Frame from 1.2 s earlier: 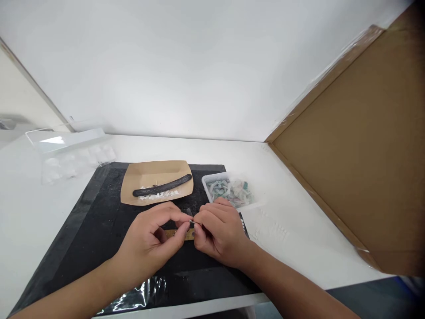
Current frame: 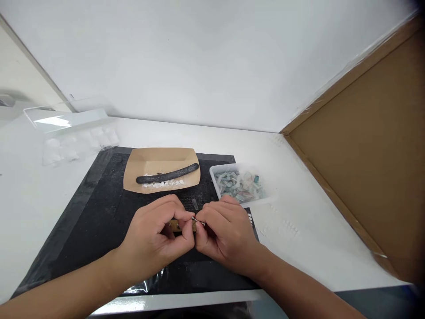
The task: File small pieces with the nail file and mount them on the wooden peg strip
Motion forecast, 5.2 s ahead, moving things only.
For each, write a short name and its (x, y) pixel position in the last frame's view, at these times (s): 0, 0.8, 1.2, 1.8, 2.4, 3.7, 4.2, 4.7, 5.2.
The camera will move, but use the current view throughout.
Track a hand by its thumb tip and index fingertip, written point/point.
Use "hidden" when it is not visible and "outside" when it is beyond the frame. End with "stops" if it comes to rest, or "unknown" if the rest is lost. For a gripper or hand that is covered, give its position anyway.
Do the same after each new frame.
small metal nail-holder peg: (195, 219) (189, 224) (189, 226) (195, 223) (201, 231) (202, 248) stops
left hand: (190, 222)/(194, 223) (185, 227)/(182, 234) (183, 228)/(180, 235) (192, 227)/(193, 232) (195, 233)/(205, 230) (181, 251)/(206, 251) (178, 253)/(206, 248) (178, 252)/(212, 247) (183, 256)/(208, 254)
right hand: (197, 220)/(204, 232) (195, 223)/(196, 233) (195, 226)/(197, 234) (200, 223)/(201, 237) (206, 228)/(212, 244) (204, 255)/(223, 257) (205, 255)/(221, 258) (205, 251)/(214, 260) (206, 257)/(221, 269)

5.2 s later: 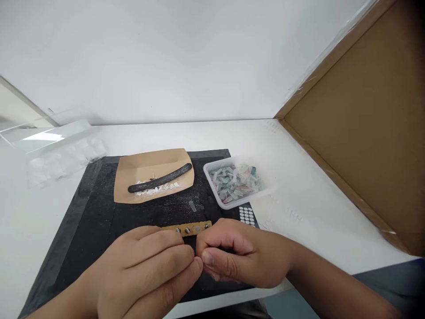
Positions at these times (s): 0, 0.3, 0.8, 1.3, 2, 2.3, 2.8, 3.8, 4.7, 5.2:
small metal nail-holder peg: (201, 258) (201, 259) (198, 252) (194, 226) (193, 222) (192, 222) (191, 224) (188, 225) (190, 227) (195, 229)
left hand: (178, 271)/(205, 265) (183, 258)/(195, 258) (179, 245)/(194, 245) (182, 230)/(195, 225) (185, 224)/(191, 225) (184, 225)/(192, 226) (184, 227)/(189, 229) (183, 230)/(183, 238) (188, 232)/(191, 238) (189, 237)/(194, 237)
right hand: (200, 272)/(221, 279) (201, 271)/(211, 296) (198, 271)/(193, 257) (200, 229)/(197, 237) (196, 225)/(194, 231) (196, 224)/(194, 230) (195, 226)/(194, 233) (190, 228)/(193, 239) (193, 228)/(194, 243) (194, 225)/(193, 239)

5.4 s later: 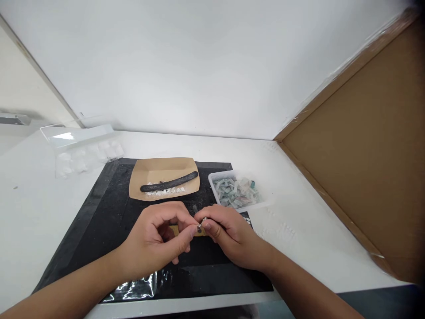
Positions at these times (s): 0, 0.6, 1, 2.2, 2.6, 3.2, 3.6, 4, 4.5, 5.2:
small metal nail-holder peg: (201, 225) (198, 228) (200, 228) (199, 226) (200, 219) (202, 212) (197, 220) (198, 222) (199, 227) (201, 228)
left hand: (195, 228)/(199, 233) (194, 228)/(192, 235) (192, 231)/(193, 237) (182, 202)/(186, 205) (168, 185)/(174, 181) (178, 202)/(188, 182) (196, 225)/(199, 206) (194, 223)/(202, 210) (194, 227)/(199, 214) (200, 228)/(202, 224)
right hand: (201, 220)/(196, 231) (199, 225)/(190, 222) (192, 235)/(190, 230) (201, 229)/(187, 221) (201, 221)/(190, 214) (203, 214)/(194, 205) (199, 218)/(189, 211) (200, 220)/(190, 216) (202, 232)/(196, 220) (215, 218)/(208, 205)

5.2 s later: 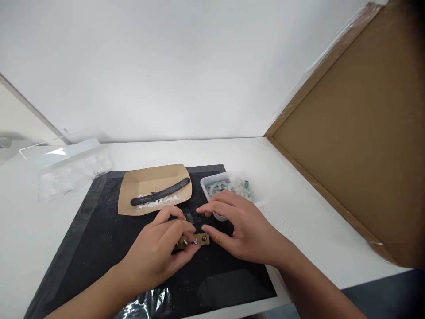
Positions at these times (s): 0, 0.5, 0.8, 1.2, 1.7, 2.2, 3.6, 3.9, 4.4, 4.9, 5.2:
left hand: (195, 239)/(195, 235) (196, 241)/(196, 237) (196, 242)/(195, 237) (194, 246)/(191, 236) (195, 240)/(195, 234) (194, 241)/(193, 237) (189, 243)/(183, 249) (187, 242)/(185, 242) stops
right hand: (208, 227)/(200, 214) (207, 245)/(199, 235) (205, 243)/(200, 239) (204, 242)/(200, 239) (204, 243)/(200, 240) (204, 242)/(202, 241) (204, 245)/(202, 240) (206, 251)/(201, 234) (223, 225)/(211, 245) (222, 249)/(213, 248) (223, 256)/(226, 245)

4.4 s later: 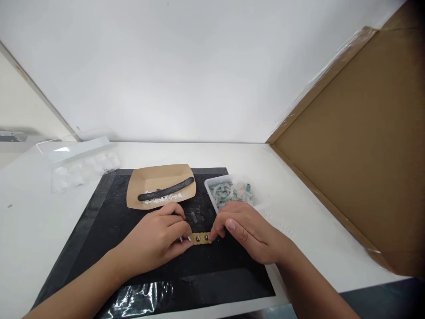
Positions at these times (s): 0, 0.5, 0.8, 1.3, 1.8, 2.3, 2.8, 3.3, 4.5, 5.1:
left hand: (191, 239)/(189, 239) (191, 237)/(190, 237) (190, 238)/(189, 236) (185, 246)/(180, 238) (181, 230)/(173, 229) (172, 209)/(185, 199) (182, 221)/(184, 220) (169, 207)/(187, 190) (166, 204)/(180, 179) (171, 206)/(181, 182)
right hand: (228, 220)/(215, 241) (225, 243)/(217, 243) (226, 249)/(229, 241) (222, 248)/(219, 241) (222, 236)/(221, 234) (246, 228)/(224, 217) (235, 215)/(224, 208) (226, 198)/(213, 197) (281, 219)/(285, 192) (247, 281)/(244, 255)

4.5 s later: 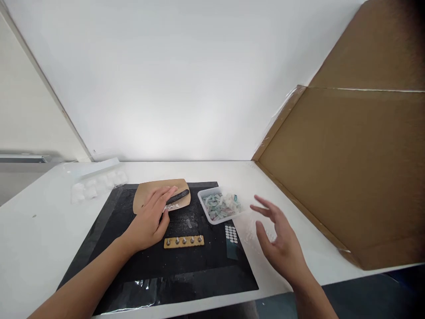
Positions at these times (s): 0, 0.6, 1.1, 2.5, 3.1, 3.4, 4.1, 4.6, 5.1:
green sheet of white adhesive tabs: (232, 241) (233, 240) (230, 271) (187, 224) (189, 221) stops
left hand: (167, 210)/(179, 188) (171, 211)/(179, 190) (172, 214)/(181, 194) (183, 218)/(185, 218) (184, 224)/(190, 220) (184, 226)/(192, 219) (184, 224)/(190, 221) stops
right hand: (257, 220)/(258, 197) (235, 277)/(232, 254) (246, 304)/(235, 303) (192, 223)/(193, 218) (191, 221)/(198, 211) (192, 221)/(199, 210) (191, 222)/(199, 212) stops

